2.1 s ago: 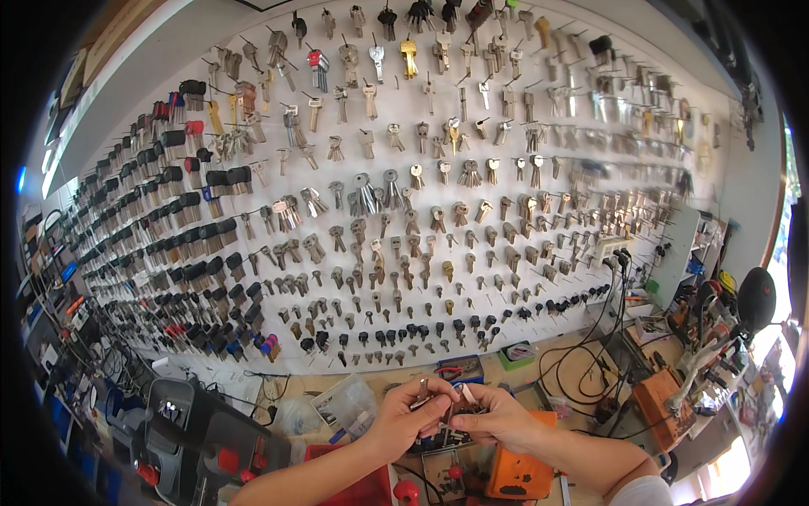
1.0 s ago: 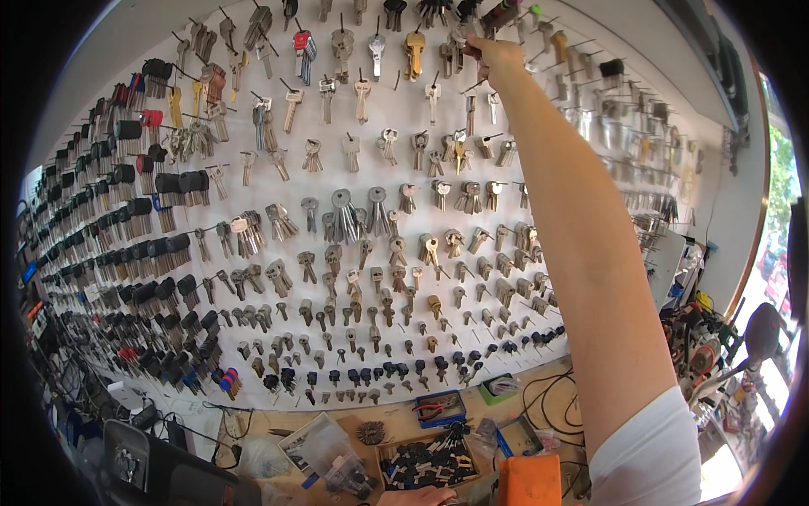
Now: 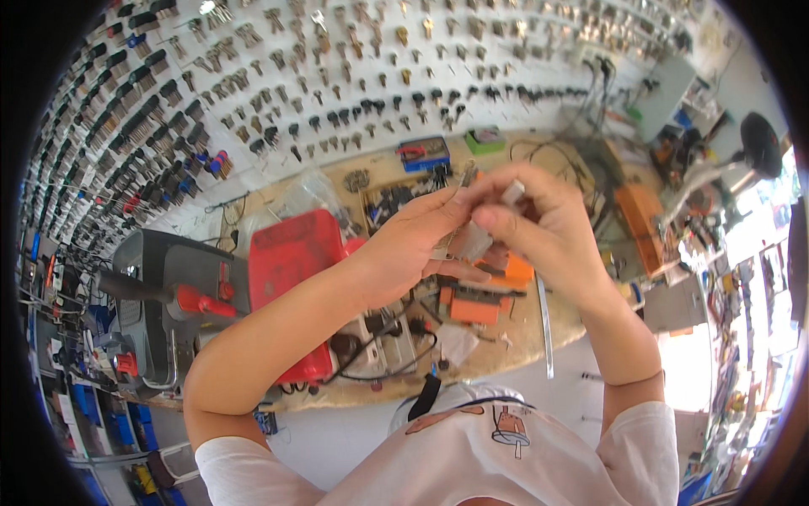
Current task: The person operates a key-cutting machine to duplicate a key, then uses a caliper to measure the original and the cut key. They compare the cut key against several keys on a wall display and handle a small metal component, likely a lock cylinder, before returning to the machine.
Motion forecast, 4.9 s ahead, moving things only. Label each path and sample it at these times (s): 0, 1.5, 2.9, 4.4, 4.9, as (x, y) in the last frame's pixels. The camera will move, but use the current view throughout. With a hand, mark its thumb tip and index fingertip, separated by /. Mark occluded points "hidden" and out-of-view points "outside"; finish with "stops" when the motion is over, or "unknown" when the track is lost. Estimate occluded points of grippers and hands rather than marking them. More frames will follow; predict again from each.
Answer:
silver key with wavy groove: (460, 192) (594, 366) (588, 351) (528, 397) (468, 469)
silver key blank with black markings: (487, 221) (597, 368) (593, 353) (546, 402) (490, 475)
left hand: (462, 169)/(490, 200) (585, 378)/(579, 367) (597, 369)/(597, 356) (522, 413)/(535, 378) (461, 493)/(481, 451)
right hand: (481, 212)/(476, 203) (617, 364)/(612, 340) (617, 332)/(611, 315) (563, 370)/(556, 356) (512, 451)/(508, 435)

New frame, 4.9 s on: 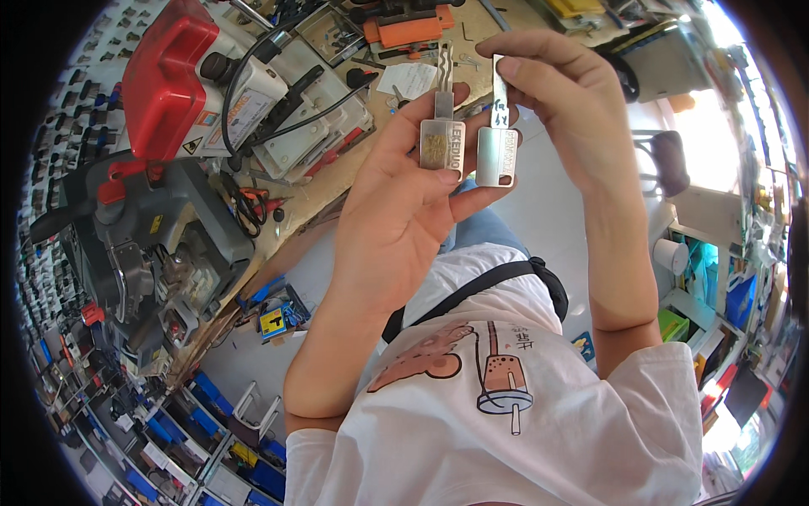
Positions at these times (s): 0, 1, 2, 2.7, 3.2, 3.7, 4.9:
silver key with wavy groove: (442, 116) (577, 104) (616, 96) (618, 108) (620, 118) (619, 113) (593, 99)
silver key blank with black markings: (498, 129) (583, 109) (620, 98) (616, 120) (614, 116) (612, 111) (610, 111)
left hand: (450, 166)/(456, 88) (592, 122)/(586, 106) unknown
right hand: (510, 66)/(488, 46) (617, 80)/(597, 59) (636, 83)/(622, 65) (638, 88)/(615, 61) (640, 89)/(615, 62) (635, 78)/(607, 53) (634, 77)/(597, 56)

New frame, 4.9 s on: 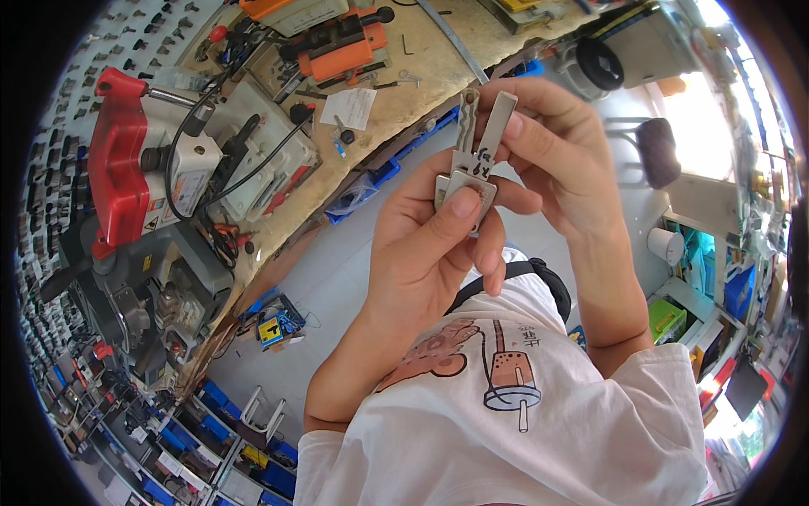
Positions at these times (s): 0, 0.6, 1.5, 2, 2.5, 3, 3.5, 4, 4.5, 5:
silver key with wavy groove: (460, 154) (451, 169) (567, 177) (516, 214) (454, 274) (395, 308) (422, 270) (494, 265) hidden hidden
silver key blank with black markings: (482, 166) (470, 176) (569, 179) (520, 215) (459, 273) (399, 305) (426, 268) (498, 266) hidden hidden
stool with black quilted seat: (657, 153) (657, 153) (652, 154) (625, 142) (484, 175) (426, 248) (409, 234) stops
left hand: (463, 185)/(494, 142) (468, 189)/(482, 168) (571, 180)/(567, 180) (524, 219)/(518, 218) (459, 274)/(458, 268) (401, 312)/(399, 306) (431, 268)/(398, 258) (423, 388)/(421, 386) (379, 290)/(380, 285) (546, 133)/(544, 118)
right hand: (514, 112)/(472, 88) (529, 149)/(505, 136) (647, 170)/(628, 169) (629, 165)/(616, 165) (511, 200)/(499, 200) (455, 238)/(454, 229) (417, 242)/(406, 254) (490, 231)/(486, 247) (511, 236)/(504, 255) (565, 148)/(559, 154)

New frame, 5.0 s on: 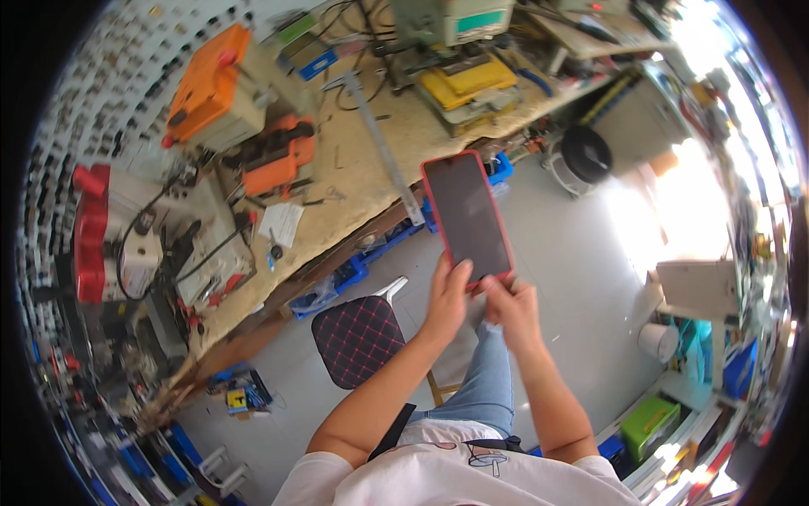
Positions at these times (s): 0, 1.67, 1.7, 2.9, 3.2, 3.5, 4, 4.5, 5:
stool with black quilted seat: (359, 340) (359, 340) (359, 340) (367, 350) (382, 340) (363, 323) hidden hidden hidden
smartphone in red case: (468, 220) (387, 134) stops
left hand: (464, 263)/(468, 242) (326, 359)/(320, 339) (315, 359)/(309, 340) (358, 363)/(350, 345) (375, 362)/(375, 347) (354, 333)/(354, 320) (226, 330)/(229, 317) (158, 305)/(160, 300) (168, 304)/(162, 297)
right hand: (486, 279)/(482, 285) (380, 370)/(391, 365) (379, 377)/(390, 370) (332, 333)/(342, 340) (324, 338)/(332, 347) (274, 337)/(281, 351) (187, 328)/(196, 330) (203, 272)/(194, 259) (221, 290)/(217, 277)

